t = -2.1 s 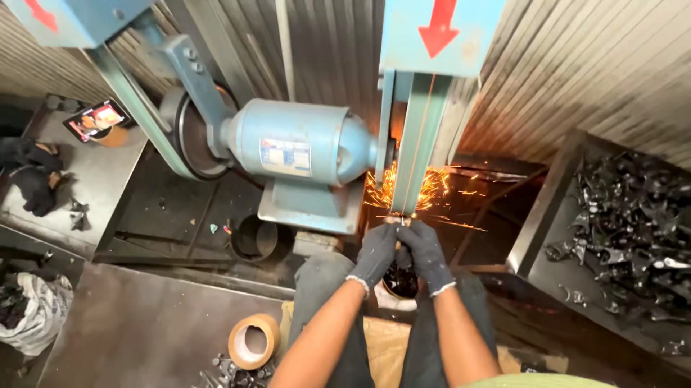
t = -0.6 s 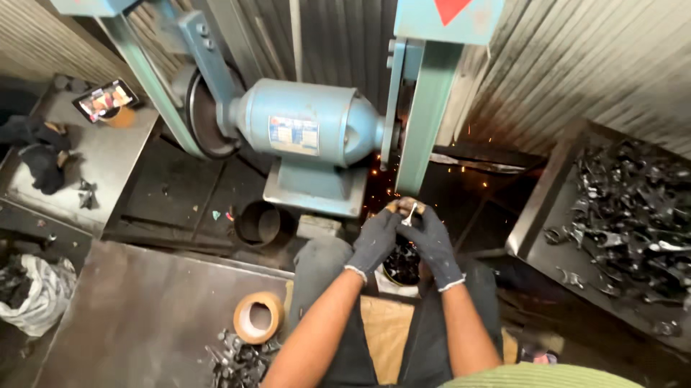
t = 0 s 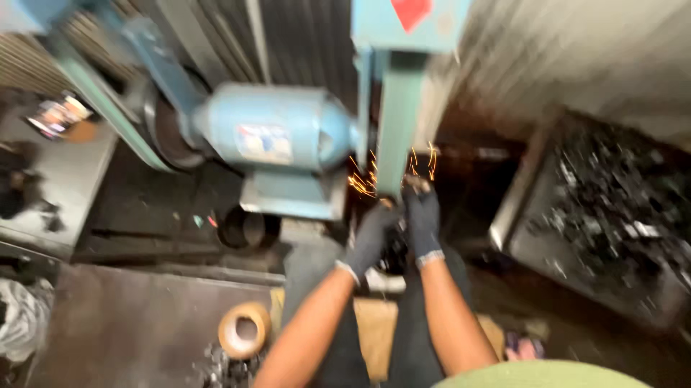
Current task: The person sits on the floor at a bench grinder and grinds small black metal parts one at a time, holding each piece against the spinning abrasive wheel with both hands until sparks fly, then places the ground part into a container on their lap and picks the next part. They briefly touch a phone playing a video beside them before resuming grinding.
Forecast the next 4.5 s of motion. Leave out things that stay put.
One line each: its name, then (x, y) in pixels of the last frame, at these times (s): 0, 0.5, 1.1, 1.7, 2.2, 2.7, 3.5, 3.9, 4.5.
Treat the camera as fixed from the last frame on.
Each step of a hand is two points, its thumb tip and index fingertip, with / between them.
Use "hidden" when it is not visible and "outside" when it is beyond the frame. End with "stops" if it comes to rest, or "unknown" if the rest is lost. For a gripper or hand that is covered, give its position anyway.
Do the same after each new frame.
small black forked metal part: hidden hidden (554, 224) (408, 217) (381, 206) (389, 213) (392, 220) (381, 209) (394, 220)
left hand: (398, 212)/(403, 213) (389, 249)/(384, 236) (403, 262)/(408, 246) (389, 223)/(390, 206) (370, 206)/(365, 211) (381, 210)/(379, 202) (386, 215)/(386, 210) (374, 209)/(373, 214) (388, 228)/(393, 214)
right hand: (407, 188)/(407, 181) (508, 235)/(512, 219) (533, 227)/(544, 216) (414, 226)/(408, 222) (382, 208)/(382, 209) (394, 216)/(391, 211) (399, 226)/(394, 222) (387, 210)/(385, 210) (399, 215)/(393, 218)

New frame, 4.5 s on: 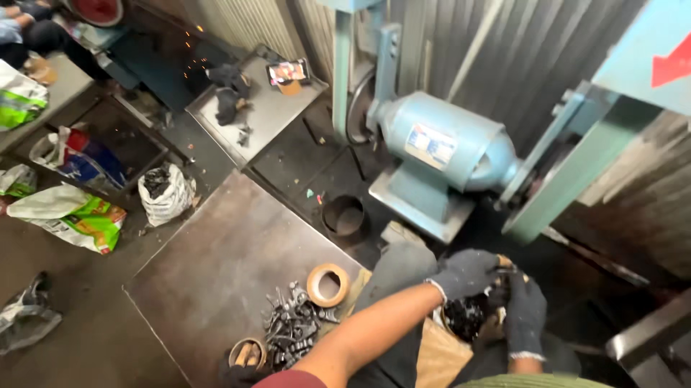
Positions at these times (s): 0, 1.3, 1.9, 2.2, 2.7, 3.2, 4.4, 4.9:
small black forked metal part: (505, 272) (512, 265) (506, 280) (505, 276) (496, 254) (501, 263) (500, 264) (513, 264)
left hand: (496, 275)/(506, 266) (508, 265)/(495, 271) (501, 271)/(502, 265) (498, 272)/(492, 286) (488, 255)/(489, 265) (496, 257)/(496, 259) (488, 260)/(490, 261) (502, 266)/(499, 275)
right hand: (514, 269)/(504, 270) (524, 262)/(518, 263) (494, 287)/(519, 266) (491, 287)/(501, 262) (494, 254)/(487, 249) (494, 272)/(496, 258) (488, 270)/(495, 254) (521, 262)/(530, 254)

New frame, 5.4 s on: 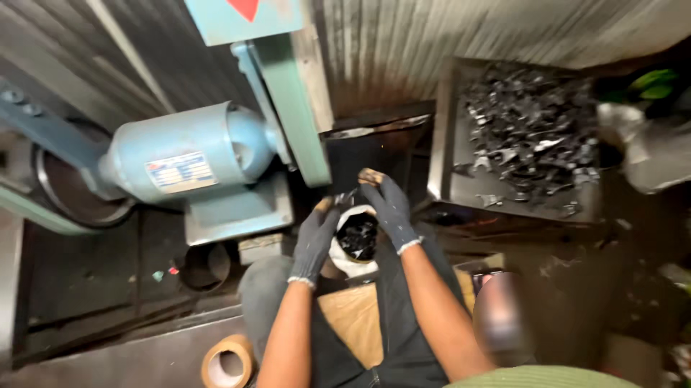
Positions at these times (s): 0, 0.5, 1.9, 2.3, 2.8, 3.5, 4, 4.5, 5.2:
small black forked metal part: (464, 169) hidden (360, 189) (323, 193) (350, 205) (333, 200) (341, 203) (322, 197) (339, 195)
left hand: (334, 209)/(330, 198) (370, 222)/(367, 215) (349, 197)/(346, 191) (316, 199)/(317, 199) (345, 212)/(342, 198) (327, 203)/(326, 213) (334, 214)/(331, 209) (319, 204)/(315, 211) (334, 196)/(333, 209)
right hand: (370, 186)/(369, 173) (453, 163)/(457, 147) (364, 199)/(363, 194) (332, 196)/(327, 197) (354, 209)/(351, 200) (340, 203)/(337, 206) (345, 205)/(341, 209) (329, 202)/(328, 206) (345, 187)/(342, 187)

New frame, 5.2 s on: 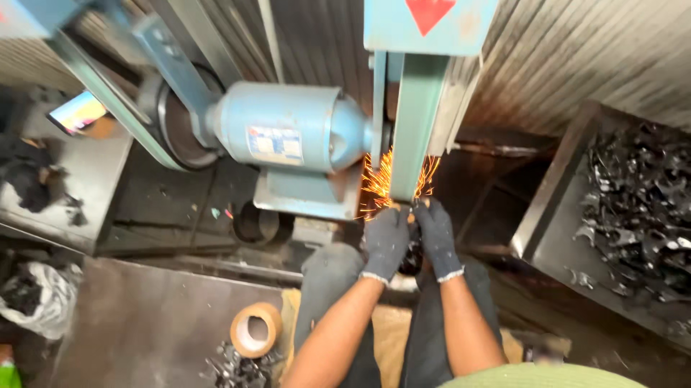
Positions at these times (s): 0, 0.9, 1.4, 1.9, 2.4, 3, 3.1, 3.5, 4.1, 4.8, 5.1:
small black forked metal part: (411, 208) (410, 230) (396, 204) (403, 210) (403, 232) (402, 214) (411, 216) (415, 205) hidden hidden hidden
left hand: (406, 208)/(399, 219) (401, 228)/(408, 236) (392, 207)/(393, 210) (396, 210)/(397, 211) (396, 229)/(391, 239) (393, 215)/(395, 215) (397, 223)/(397, 222) (404, 213)/(416, 214) (410, 243)/(406, 227) (410, 265)/(405, 251) (408, 269)/(403, 257)
right hand: (420, 202)/(416, 200) (405, 249)/(401, 220) (394, 207)/(387, 199) (399, 223)/(395, 207) (397, 249)/(393, 220) (398, 227)/(395, 208) (405, 227)/(406, 206) (421, 199)/(426, 189) (545, 253)/(554, 239) (558, 274)/(578, 255) (559, 364)/(591, 330)

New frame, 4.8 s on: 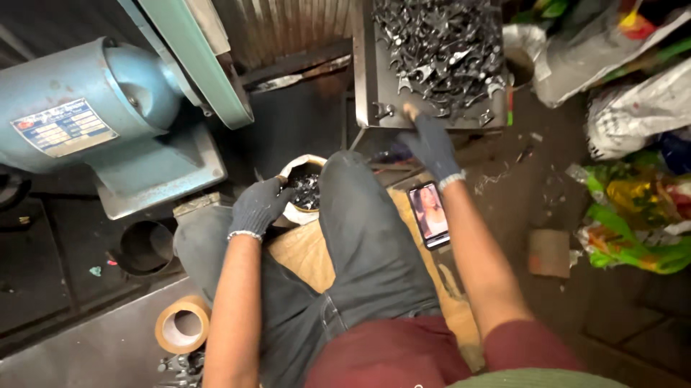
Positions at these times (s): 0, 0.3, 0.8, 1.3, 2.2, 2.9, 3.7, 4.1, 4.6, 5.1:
small black forked metal part: (383, 110) (383, 110) (375, 98) (297, 178) (239, 127) (235, 123) (230, 127) (240, 124) (247, 147) (229, 132)
left hand: (293, 189)/(285, 181) (295, 195)/(289, 190) (294, 186)/(288, 180) (283, 186)/(280, 174) (257, 149)/(261, 158) (257, 142)/(258, 161) (246, 151)/(255, 159) (266, 141)/(262, 150) (250, 156)/(253, 160) (255, 158)/(255, 166)
right hand: (403, 133)/(409, 111) (437, 198)/(444, 162) (381, 107)/(381, 96) (282, 184)/(286, 176) (269, 146)/(267, 145) (268, 138)/(266, 140) (261, 146)/(261, 151) (274, 141)/(272, 144) (272, 154)/(275, 161) (264, 152)/(266, 158)

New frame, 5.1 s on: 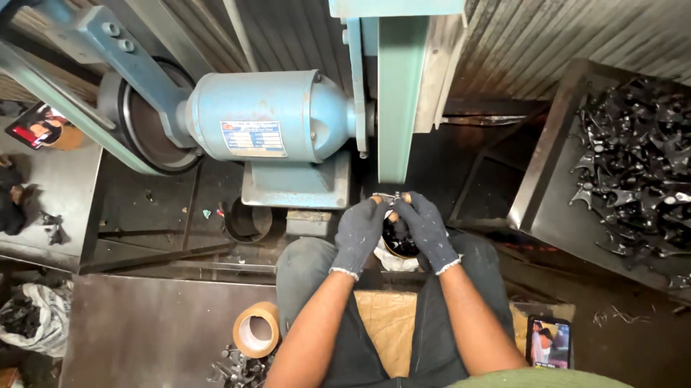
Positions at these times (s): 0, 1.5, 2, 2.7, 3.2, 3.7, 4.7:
small black forked metal part: (391, 199) (385, 213) (400, 224) (394, 192) (392, 188) (392, 198) (390, 189)
left hand: (386, 204)/(381, 207) (382, 208)/(379, 208) (396, 216)/(402, 212) (388, 194)/(390, 197) (401, 212)/(397, 208) (388, 196)/(396, 192) (383, 190)/(388, 197)
right hand: (398, 202)/(396, 207) (385, 226)/(389, 215) (395, 241)/(390, 215) (387, 202)/(384, 186) (394, 187)/(390, 180) (390, 206)/(384, 190) (385, 191)/(379, 184)

